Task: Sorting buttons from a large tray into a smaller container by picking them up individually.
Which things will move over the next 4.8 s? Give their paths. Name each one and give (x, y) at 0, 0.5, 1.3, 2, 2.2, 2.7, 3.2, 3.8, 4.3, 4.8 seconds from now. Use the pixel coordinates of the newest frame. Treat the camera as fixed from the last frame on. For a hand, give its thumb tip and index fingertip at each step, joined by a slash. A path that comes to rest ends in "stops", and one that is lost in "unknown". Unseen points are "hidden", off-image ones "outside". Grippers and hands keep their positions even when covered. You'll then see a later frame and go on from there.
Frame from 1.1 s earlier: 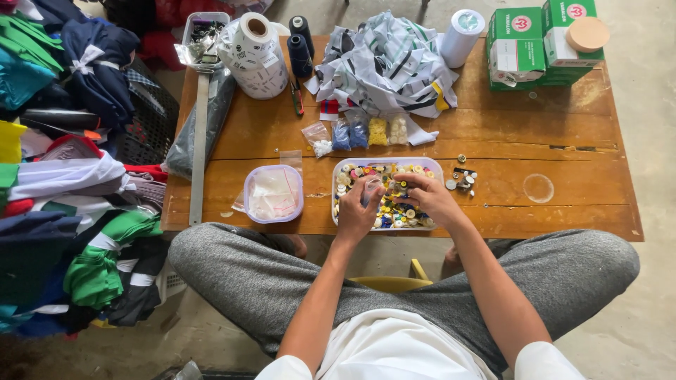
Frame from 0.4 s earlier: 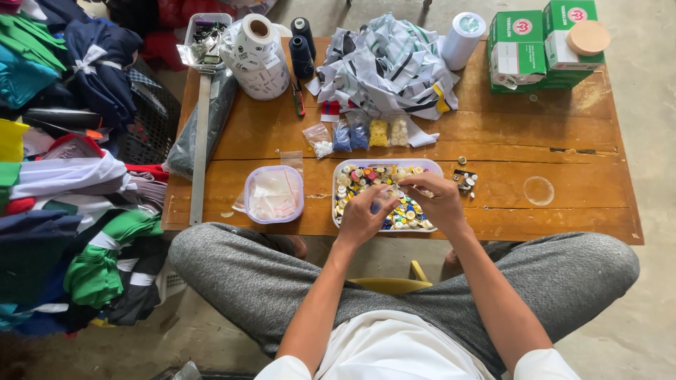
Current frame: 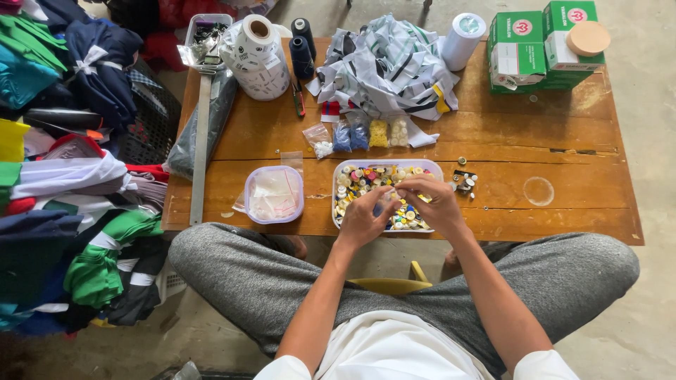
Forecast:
small clear zip bag of blue buttons: (384, 202) (380, 196) (373, 187) (373, 186) (371, 191) (373, 191) (375, 193) (375, 194) (379, 195) (386, 199)
left hand: (400, 203)/(396, 193) (393, 202)/(385, 181) (381, 186)/(376, 189) (387, 194)/(377, 184) (389, 194)/(376, 183) (385, 189)/(377, 179) (390, 193)/(381, 181) (390, 192)/(383, 181) (393, 193)/(386, 183) (400, 202)/(395, 189)
right hand: (399, 192)/(395, 186) (392, 203)/(392, 184) (415, 183)/(406, 173) (407, 188)/(402, 176) (405, 189)/(400, 181) (406, 186)/(398, 176) (402, 194)/(395, 188) (403, 196)/(396, 194) (400, 190)/(399, 187) (399, 195)/(397, 186)

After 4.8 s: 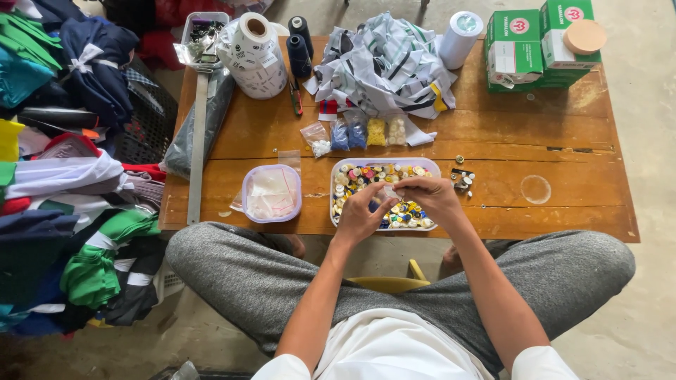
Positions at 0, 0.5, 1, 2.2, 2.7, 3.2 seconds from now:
left hand: (397, 200)/(393, 187) (397, 199)/(390, 186) (390, 192)/(385, 182) (398, 196)/(387, 178) (396, 196)/(384, 177) (390, 197)/(381, 175)
right hand: (397, 193)/(395, 183) (407, 191)/(397, 182) (406, 183)/(404, 172) unknown

